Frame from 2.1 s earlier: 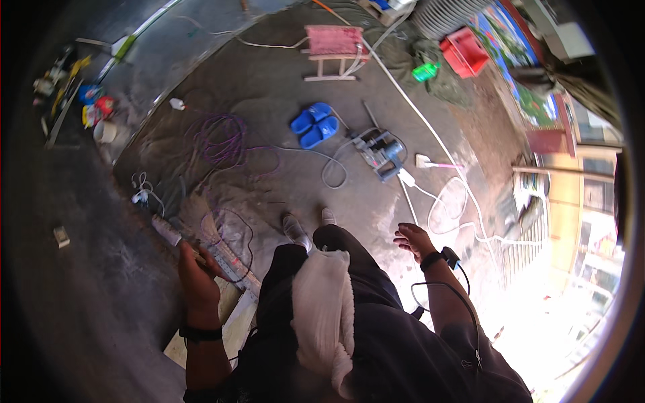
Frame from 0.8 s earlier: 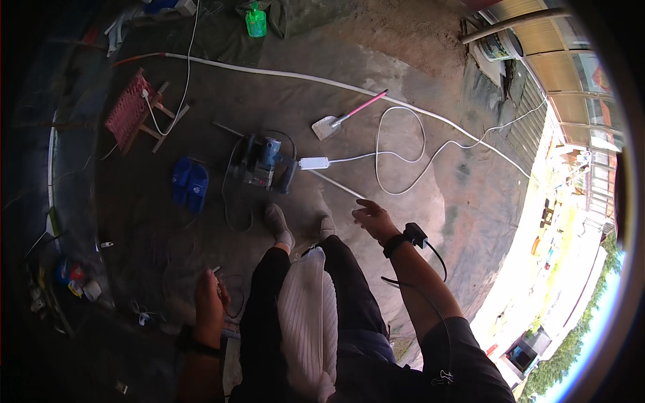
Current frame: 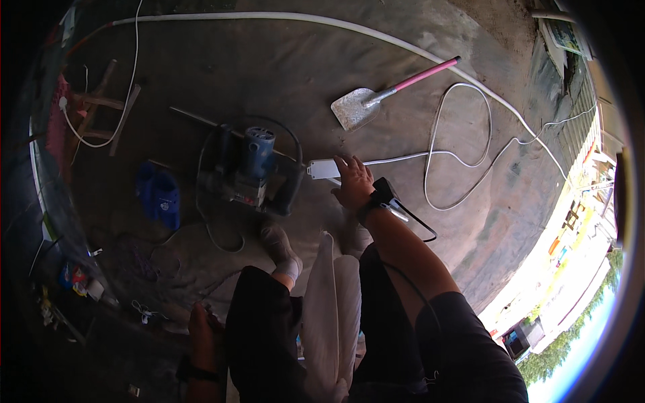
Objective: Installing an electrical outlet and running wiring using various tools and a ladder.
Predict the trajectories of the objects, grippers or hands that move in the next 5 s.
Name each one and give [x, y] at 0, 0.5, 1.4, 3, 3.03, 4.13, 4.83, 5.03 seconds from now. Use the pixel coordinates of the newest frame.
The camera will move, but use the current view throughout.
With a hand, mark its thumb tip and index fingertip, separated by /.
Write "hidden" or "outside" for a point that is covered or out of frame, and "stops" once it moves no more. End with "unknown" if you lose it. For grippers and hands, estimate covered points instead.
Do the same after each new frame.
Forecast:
white and blue power strip: [328, 168] [333, 171] hidden outside outside [268, 387] [460, 275] [432, 247]
white electrical plug: hidden hidden hidden hidden hidden outside [465, 314] [440, 284]

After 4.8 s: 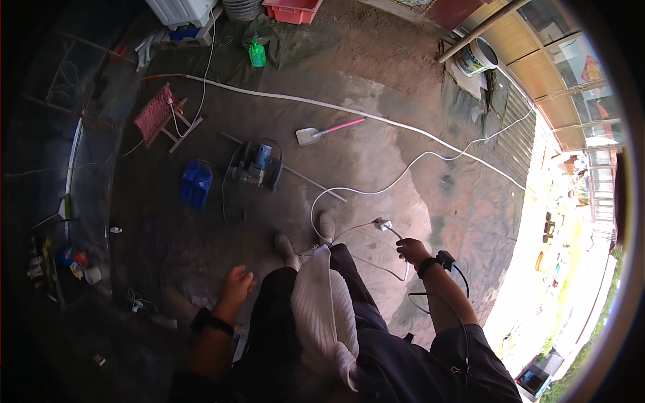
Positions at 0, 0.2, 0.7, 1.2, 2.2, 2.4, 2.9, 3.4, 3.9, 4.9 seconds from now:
white and blue power strip: [383, 224] [359, 211] [324, 207] [321, 201] stops
white electrical plug: [377, 223] [353, 207] [320, 208] hidden hidden hidden hidden hidden hidden hidden
rotary hammer drill: [257, 165] [257, 165] [257, 165] [257, 165] [257, 165] [257, 165] [257, 165] [254, 171] [246, 174] [168, 189]
left hand: [247, 276]/[243, 270] [246, 283]/[241, 278] [245, 287]/[241, 282] [223, 288]/[220, 284] [212, 272]/[211, 271] [212, 269]/[210, 269] [195, 274]/[196, 276] [197, 281]/[196, 283] [205, 281]/[204, 283] [178, 268]/[179, 265]
right hand: [394, 252]/[392, 245] [379, 252]/[380, 247] [370, 240]/[378, 231] [356, 237]/[361, 231] [323, 187]/[326, 188] [313, 172]/[316, 173] [287, 167]/[294, 164] [281, 163]/[285, 164] [269, 179]/[276, 183] [193, 190]/[197, 186]

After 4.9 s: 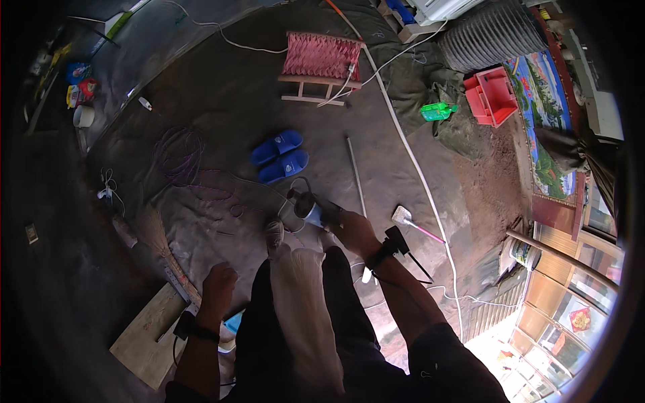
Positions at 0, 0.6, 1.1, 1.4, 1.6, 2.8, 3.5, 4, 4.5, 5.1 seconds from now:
rotary hammer drill: [312, 212] [320, 198] [292, 210] [292, 209] [293, 201] [363, 203] [450, 215] [429, 209] [326, 116] [234, 19]
left hand: [232, 276]/[229, 266] [287, 206]/[287, 194] [296, 244]/[290, 229] [297, 249]/[292, 237] [306, 241]/[297, 225] [322, 294]/[314, 290] [246, 319]/[240, 320] [192, 297]/[188, 301] [106, 267]/[106, 266] [79, 225]/[77, 221]
right hand: [329, 227]/[331, 223] [280, 234]/[284, 229] [259, 273]/[256, 269] [260, 276]/[258, 270] [302, 254]/[302, 249] [381, 222]/[378, 208] [456, 213]/[453, 208] [447, 199]/[442, 187] [373, 107]/[366, 93] [254, 1]/[254, 3]

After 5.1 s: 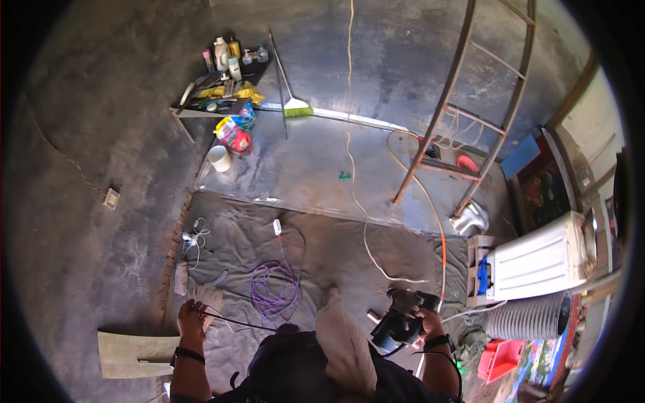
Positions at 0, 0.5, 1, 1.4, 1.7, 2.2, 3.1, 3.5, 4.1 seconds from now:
rotary hammer drill: [401, 318] [412, 262] [413, 212] [400, 177] [387, 150] [359, 122] [330, 110] [338, 124] [334, 126]
left hand: [196, 311]/[193, 301] [215, 260]/[209, 247] [229, 204]/[229, 200] [234, 198]/[234, 197] [244, 202]/[243, 204] [236, 133]/[237, 137] [223, 82]/[224, 89] [220, 87]/[218, 93] [209, 88]/[206, 92]
right hand: [417, 314]/[416, 306] [425, 262]/[422, 258] [430, 221]/[430, 222] [413, 188]/[411, 187] [396, 163]/[394, 163] [376, 142]/[374, 145] [345, 134]/[345, 137] [351, 145]/[354, 149] [341, 146]/[343, 149]

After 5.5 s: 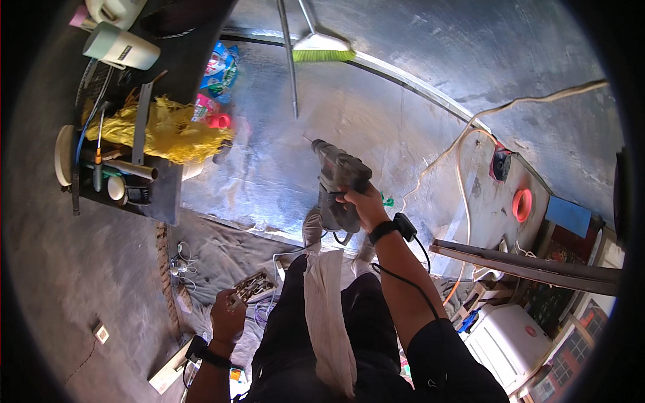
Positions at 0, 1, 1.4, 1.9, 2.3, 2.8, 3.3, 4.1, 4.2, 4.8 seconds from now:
rotary hammer drill: [341, 183] [366, 200] stops
old beige outlet block with clamp: [253, 287] [268, 257] [269, 256] [357, 276] [351, 291] [326, 251] [424, 287] [482, 387] [481, 391] outside
black and orange screwdriver: [98, 169] [98, 169] [98, 169] [98, 169] [98, 169] [98, 169] [104, 168] outside outside outside
left hand: [241, 304]/[234, 293] [260, 277]/[256, 262] [264, 276]/[258, 262] [356, 309]/[355, 283] [358, 341]/[359, 314] [155, 220]/[147, 201] [116, 178]/[104, 168] outside outside outside
right hand: [348, 195]/[348, 183] [387, 211]/[386, 213] [389, 208]/[388, 208] [370, 297]/[359, 264] [358, 320]/[349, 270] [332, 275]/[327, 270] [417, 300]/[417, 295] outside/[483, 383] outside/[483, 387] outside

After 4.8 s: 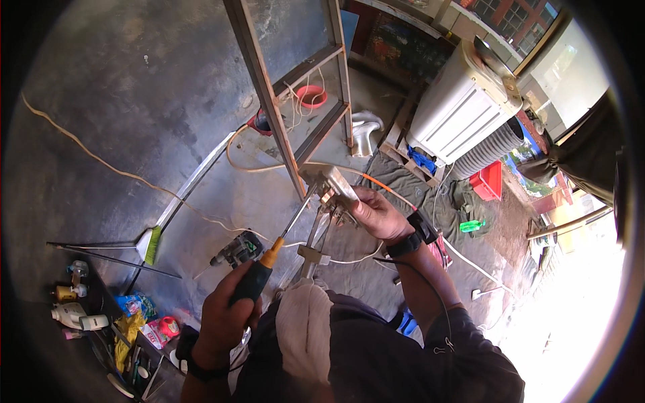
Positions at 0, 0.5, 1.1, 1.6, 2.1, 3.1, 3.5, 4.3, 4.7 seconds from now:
old beige outlet block with clamp: [336, 193] [250, 247] [255, 252] [260, 197] [200, 226] [175, 258] [170, 263] [177, 264] [181, 262]
black and orange screwdriver: [259, 272] [221, 296] [228, 300] [224, 322] [163, 373] [159, 375] [156, 374] [144, 377] hidden
left hand: [251, 300]/[251, 271] [236, 311]/[223, 288] [249, 310]/[240, 301] [249, 325]/[240, 323] [168, 369]/[175, 370] [168, 372]/[167, 378] [163, 371]/[165, 376] [140, 345]/[141, 347] [141, 346]/[141, 347]
right hand: [360, 205]/[326, 195] [282, 284]/[247, 225] [289, 285]/[249, 233] [282, 220]/[263, 183] [200, 234]/[211, 225] [172, 262]/[180, 256] [167, 267]/[175, 260] [170, 268]/[185, 261] [175, 266]/[189, 260]

